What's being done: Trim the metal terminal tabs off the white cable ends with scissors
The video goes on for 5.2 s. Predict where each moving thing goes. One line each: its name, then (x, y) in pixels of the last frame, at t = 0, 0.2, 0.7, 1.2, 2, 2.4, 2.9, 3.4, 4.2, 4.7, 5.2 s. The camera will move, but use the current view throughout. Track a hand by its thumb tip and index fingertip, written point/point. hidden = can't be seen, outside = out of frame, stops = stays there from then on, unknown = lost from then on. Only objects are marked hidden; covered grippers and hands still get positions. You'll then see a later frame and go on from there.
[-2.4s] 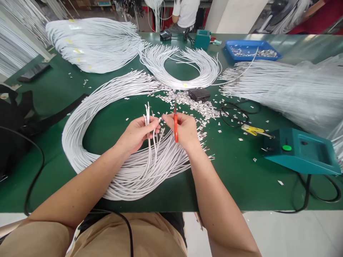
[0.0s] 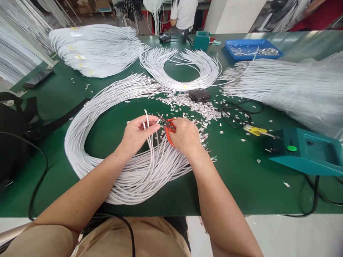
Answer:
red-handled scissors: (168, 127) (168, 127) (168, 128) (180, 122) (179, 122) (175, 125) (181, 119) (176, 121) (168, 130) (168, 130) (178, 122)
left hand: (160, 126)/(159, 121) (159, 125)/(160, 122) (157, 122)/(159, 124) (161, 124)/(163, 129) (161, 126)/(162, 129) (158, 123)/(156, 123) (157, 122)/(162, 121) (163, 128)/(162, 121) (160, 126)/(158, 124) (156, 124)/(158, 125) (161, 127)/(163, 132)
right hand: (167, 126)/(171, 131) (168, 126)/(171, 131) (167, 127)/(170, 133) (165, 120)/(161, 119) (164, 120)/(162, 120) (161, 123)/(162, 126) (170, 114)/(169, 114) (161, 118)/(161, 121) (169, 129)/(172, 135) (166, 128)/(168, 133) (162, 121)/(163, 125)

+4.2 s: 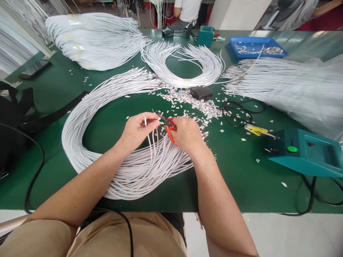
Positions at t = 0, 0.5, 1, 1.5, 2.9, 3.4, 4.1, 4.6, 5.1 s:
red-handled scissors: (169, 126) (169, 126) (180, 118) (181, 118) (169, 129) (168, 128) (179, 120) (181, 118) (187, 114)
left hand: (160, 122)/(159, 120) (156, 119)/(159, 121) (162, 123)/(163, 128) (162, 122)/(160, 122) (161, 124)/(157, 121) (161, 125)/(158, 122) (161, 123)/(162, 126) (160, 125)/(154, 116) (161, 125)/(161, 116)
right hand: (169, 126)/(172, 132) (167, 125)/(168, 130) (164, 117)/(164, 121) (165, 109)/(167, 118) (164, 127)/(173, 134) (168, 128)/(171, 133) (163, 119)/(160, 118) (164, 111)/(167, 122) (173, 107)/(173, 110)

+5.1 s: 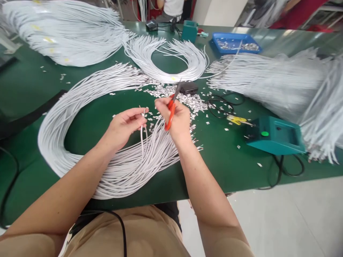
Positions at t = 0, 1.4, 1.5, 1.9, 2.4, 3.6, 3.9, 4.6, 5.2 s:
red-handled scissors: (172, 107) (230, 158) stops
large bundle of white cables: (55, 155) (32, 178) (29, 180) (26, 196) (24, 184) hidden hidden hidden outside
right hand: (157, 100)/(158, 104) (77, 185)/(100, 167) (76, 188)/(99, 170) (60, 229)/(92, 196) (56, 219)/(59, 173) unknown

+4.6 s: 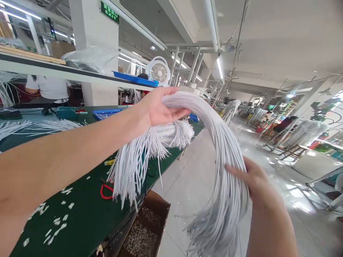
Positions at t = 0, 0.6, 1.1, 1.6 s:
large bundle of white cables: (190, 102) (155, 117) stops
left hand: (181, 85)/(180, 91) (98, 111)/(101, 110) unknown
right hand: (224, 160)/(222, 153) (157, 143)/(158, 140) (76, 211)/(82, 192) outside/(31, 205)

